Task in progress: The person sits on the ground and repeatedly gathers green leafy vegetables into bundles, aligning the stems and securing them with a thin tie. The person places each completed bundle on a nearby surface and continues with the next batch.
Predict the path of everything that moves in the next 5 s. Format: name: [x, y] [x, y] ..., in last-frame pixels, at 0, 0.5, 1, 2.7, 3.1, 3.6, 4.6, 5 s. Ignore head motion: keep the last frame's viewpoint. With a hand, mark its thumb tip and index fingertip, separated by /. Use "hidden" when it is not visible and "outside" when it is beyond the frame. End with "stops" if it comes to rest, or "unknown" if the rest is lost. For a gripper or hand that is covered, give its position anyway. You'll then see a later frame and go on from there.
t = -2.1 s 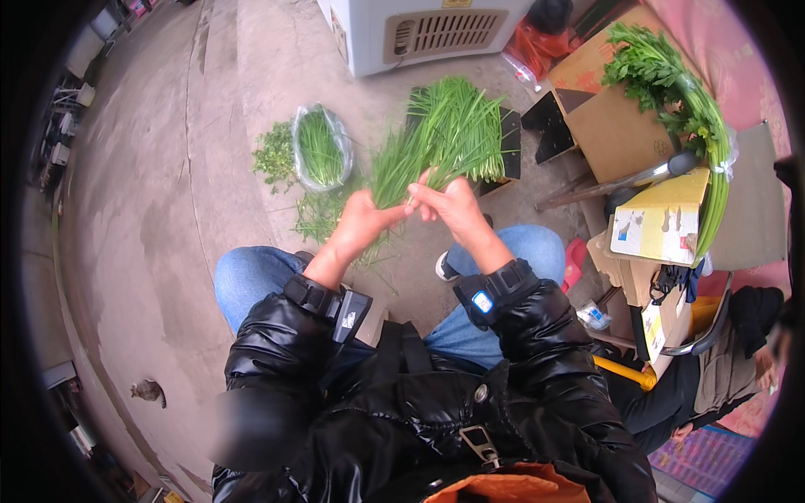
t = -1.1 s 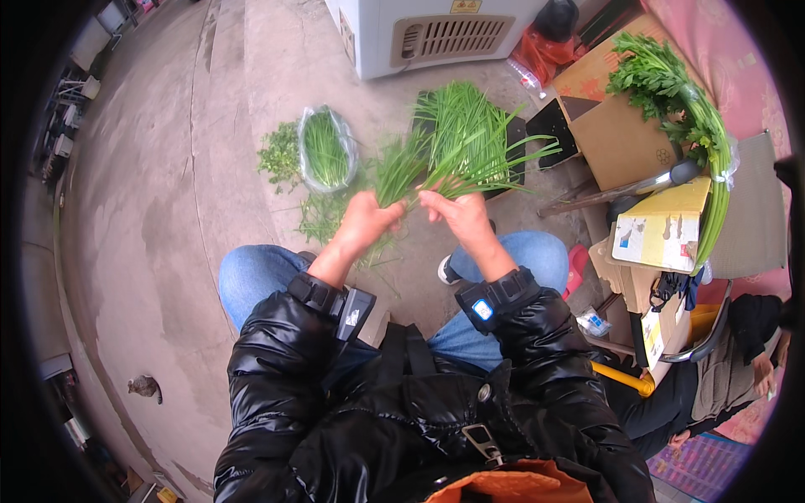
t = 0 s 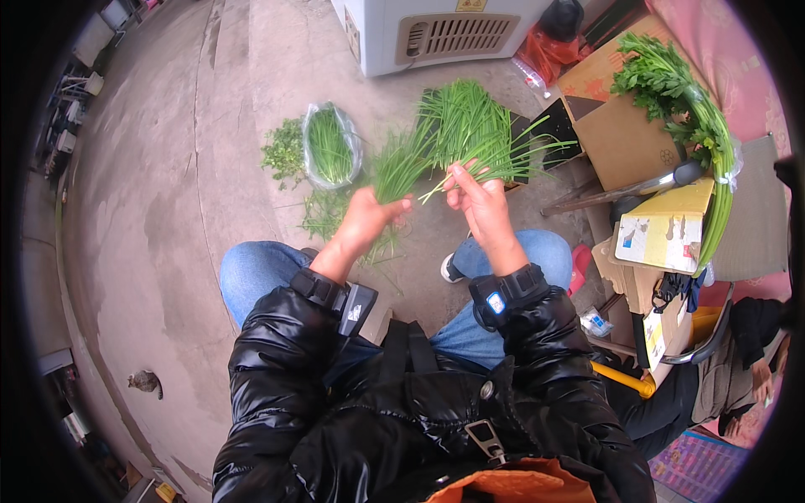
bunch of green chives: [398, 170] [374, 161] [368, 166] [398, 159] [428, 174] [421, 172] [418, 182] [423, 179]
bunch of green chives: [491, 163] [456, 162] [457, 163] [473, 170] [491, 176] [488, 176] [474, 174] [480, 172]
left hand: [407, 201]/[408, 195] [391, 176]/[398, 172] [392, 179]/[395, 173] [410, 191]/[407, 184] [437, 200]/[435, 195] [431, 191]/[431, 187] [423, 187]/[435, 186] [436, 197]/[438, 191]
right hand: [458, 168]/[454, 169] [426, 198]/[423, 191] [426, 195]/[422, 198] [435, 188]/[433, 194] [453, 189]/[448, 193] [457, 179]/[447, 186] [437, 186]/[433, 187] [441, 184]/[441, 184]

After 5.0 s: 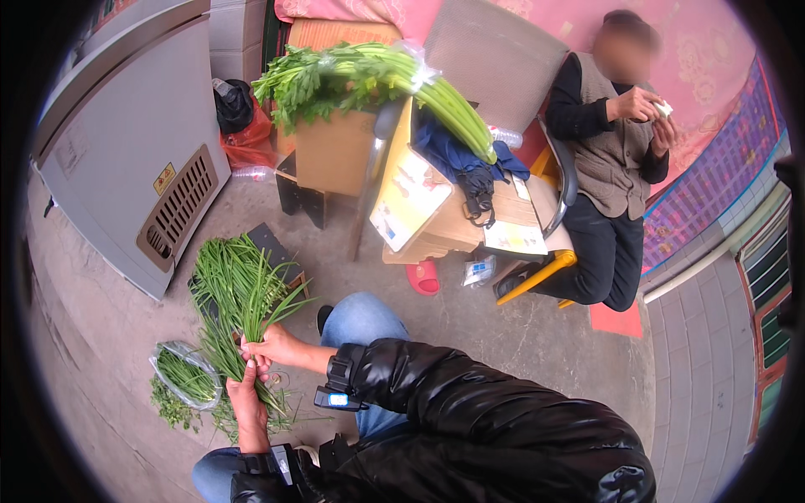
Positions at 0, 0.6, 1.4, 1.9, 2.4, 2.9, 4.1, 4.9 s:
bunch of green chives: [231, 358] [231, 357] [211, 362] [216, 360] [213, 360] [219, 361] [225, 357] [218, 357]
bunch of green chives: [257, 312] [253, 315] [236, 338] [242, 327] [240, 325] [243, 319] [248, 307] [254, 293]
left hand: [250, 361]/[248, 354] [245, 361]/[247, 356] [224, 358]/[226, 343] [241, 360]/[238, 349] [237, 361]/[235, 350] [244, 359]/[244, 351] [249, 365]/[245, 348] [239, 361]/[239, 348]
right hand: [244, 348]/[245, 347] [240, 354]/[244, 355] [250, 373]/[252, 368] [250, 361]/[251, 356] [249, 356]/[251, 355] [250, 352]/[254, 353] [249, 332]/[250, 335] [249, 325]/[252, 329]

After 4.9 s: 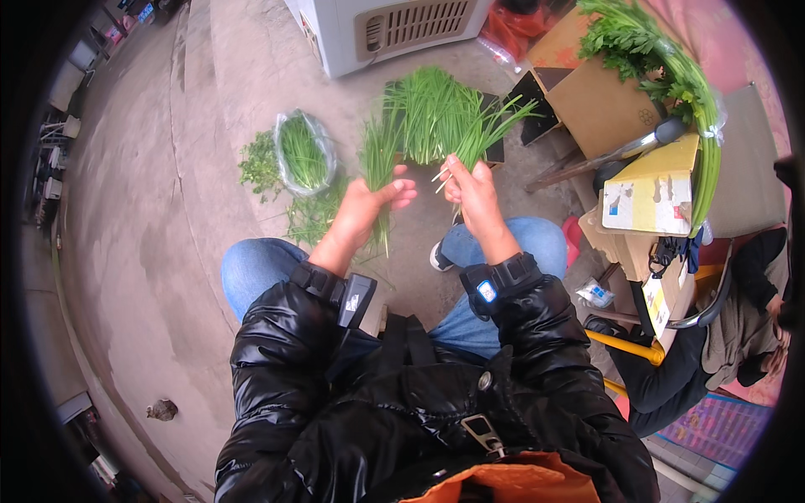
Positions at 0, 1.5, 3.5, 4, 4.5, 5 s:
bunch of green chives: [379, 161] [398, 167] [395, 162] [385, 163] [355, 164] [364, 160]
bunch of green chives: [474, 142] [444, 155] [449, 148] [461, 154] [423, 163] [422, 162]
left hand: [400, 181]/[405, 170] [418, 193]/[419, 196] [409, 184]/[414, 187] [400, 181]/[402, 193] [370, 157]/[378, 149] [391, 175]/[393, 162]
right hand: [443, 163]/[441, 168] [421, 179]/[422, 182] [420, 177]/[422, 180] [420, 181]/[419, 181] [407, 196]/[406, 192] [407, 196]/[409, 195]

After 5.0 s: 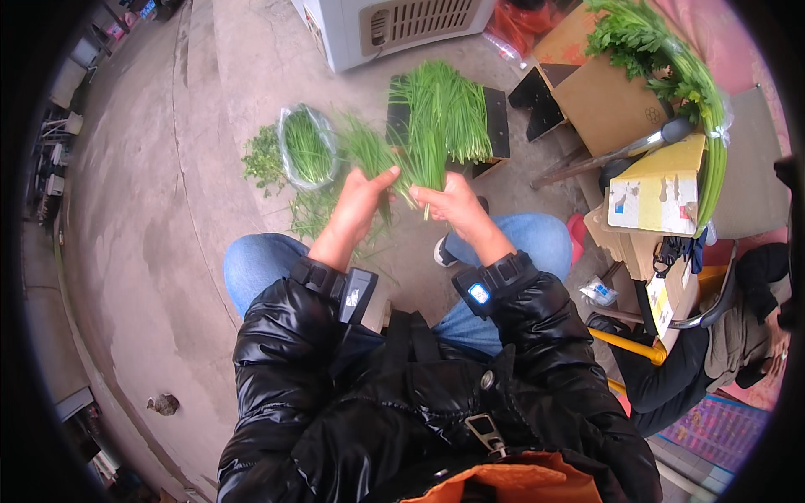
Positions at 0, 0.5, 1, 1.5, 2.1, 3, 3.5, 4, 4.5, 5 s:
bunch of green chives: [370, 155] [372, 154] [372, 153] [357, 150] [350, 147] [370, 152] [370, 153] [360, 152] [372, 155] [376, 157]
left hand: [396, 170]/[399, 157] [402, 177]/[404, 162] [401, 177]/[402, 162] [388, 166]/[393, 164] [380, 166]/[382, 155] [403, 179]/[402, 168] [404, 182]/[403, 169] [396, 174]/[392, 163] [402, 179]/[400, 172] [405, 181]/[403, 173]
right hand: [413, 191]/[415, 190] [416, 185]/[413, 179] [419, 182]/[415, 177] [421, 186]/[424, 187] [422, 182]/[424, 178] [416, 189]/[417, 178] [416, 186]/[418, 182] [428, 176]/[429, 175] [419, 190]/[415, 186] [423, 182]/[421, 177]

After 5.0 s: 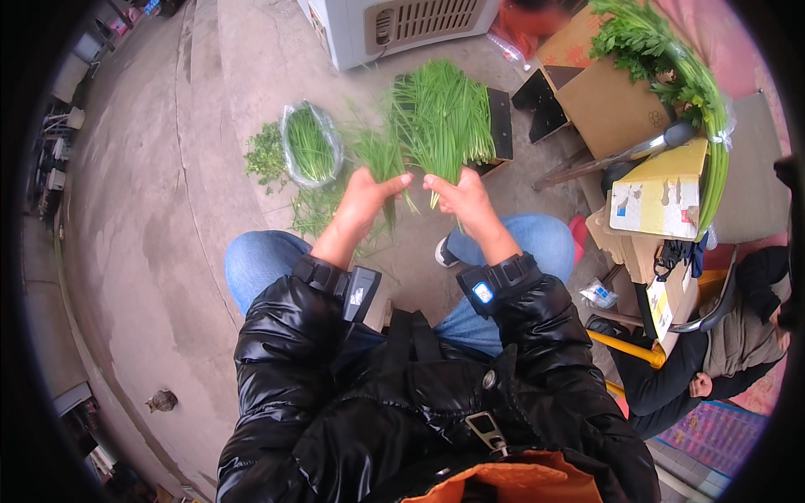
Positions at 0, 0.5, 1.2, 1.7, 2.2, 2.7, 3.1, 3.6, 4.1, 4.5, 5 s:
bunch of green chives: [380, 156] [390, 160] [386, 156] [361, 163] [389, 153] [376, 147] [342, 142] [408, 169] [399, 164] [399, 163] [410, 178]
bunch of green chives: [444, 151] [431, 160] [426, 162] [408, 176] [426, 160] [440, 149] [479, 145] [487, 147] stops
left hand: [408, 180]/[406, 172] [414, 186]/[414, 179] [411, 174]/[414, 170] [370, 145]/[391, 147] [411, 171]/[411, 159] [396, 164]/[399, 156] [368, 149]/[369, 145] [428, 183]/[440, 191] [429, 183]/[433, 186] [422, 187]/[425, 194] [441, 209]/[441, 206]
right hand: [426, 182]/[424, 176] [416, 197]/[417, 195] [407, 201]/[406, 194] [400, 215]/[398, 205] [406, 200]/[414, 199] [425, 176]/[422, 183] [457, 155]/[446, 162] [478, 143]/[466, 149] [453, 153]/[437, 166] [460, 152]/[440, 158] [466, 150]/[447, 155]

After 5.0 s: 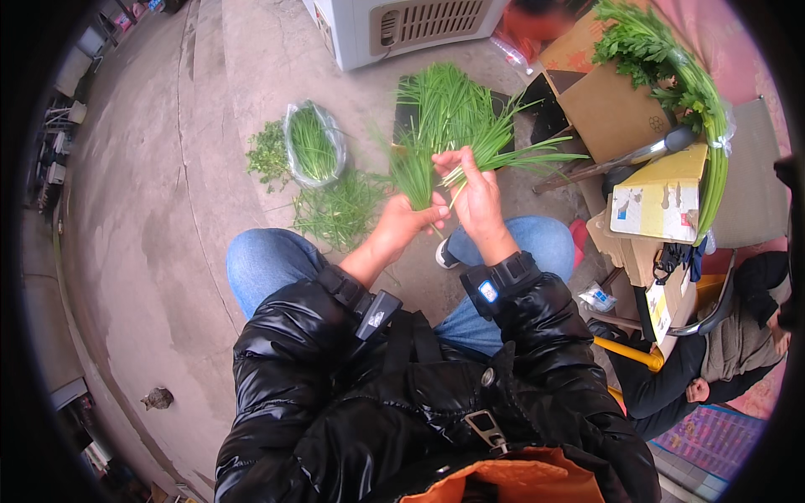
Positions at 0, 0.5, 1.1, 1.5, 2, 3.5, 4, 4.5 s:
bunch of green chives: [414, 179] [394, 163] [399, 163] [390, 161] [391, 164] [389, 162] [389, 164] [395, 162]
bunch of green chives: [491, 151] [488, 147] [441, 158] [446, 152] [443, 155] [451, 150] [463, 144] [460, 146]
left hand: [444, 209]/[445, 206] [411, 171]/[425, 172] [417, 182]/[427, 187] [411, 182]/[418, 176] [417, 188]/[420, 182] [416, 189]/[417, 180] [411, 197]/[408, 188] [420, 195]/[419, 183]
right hand: [470, 151]/[451, 156] [457, 157]/[447, 153] [421, 191]/[420, 190] [427, 182]/[425, 186] [425, 184]/[424, 186] [427, 182]/[428, 179] [437, 172]/[438, 172] [436, 171]/[436, 175]

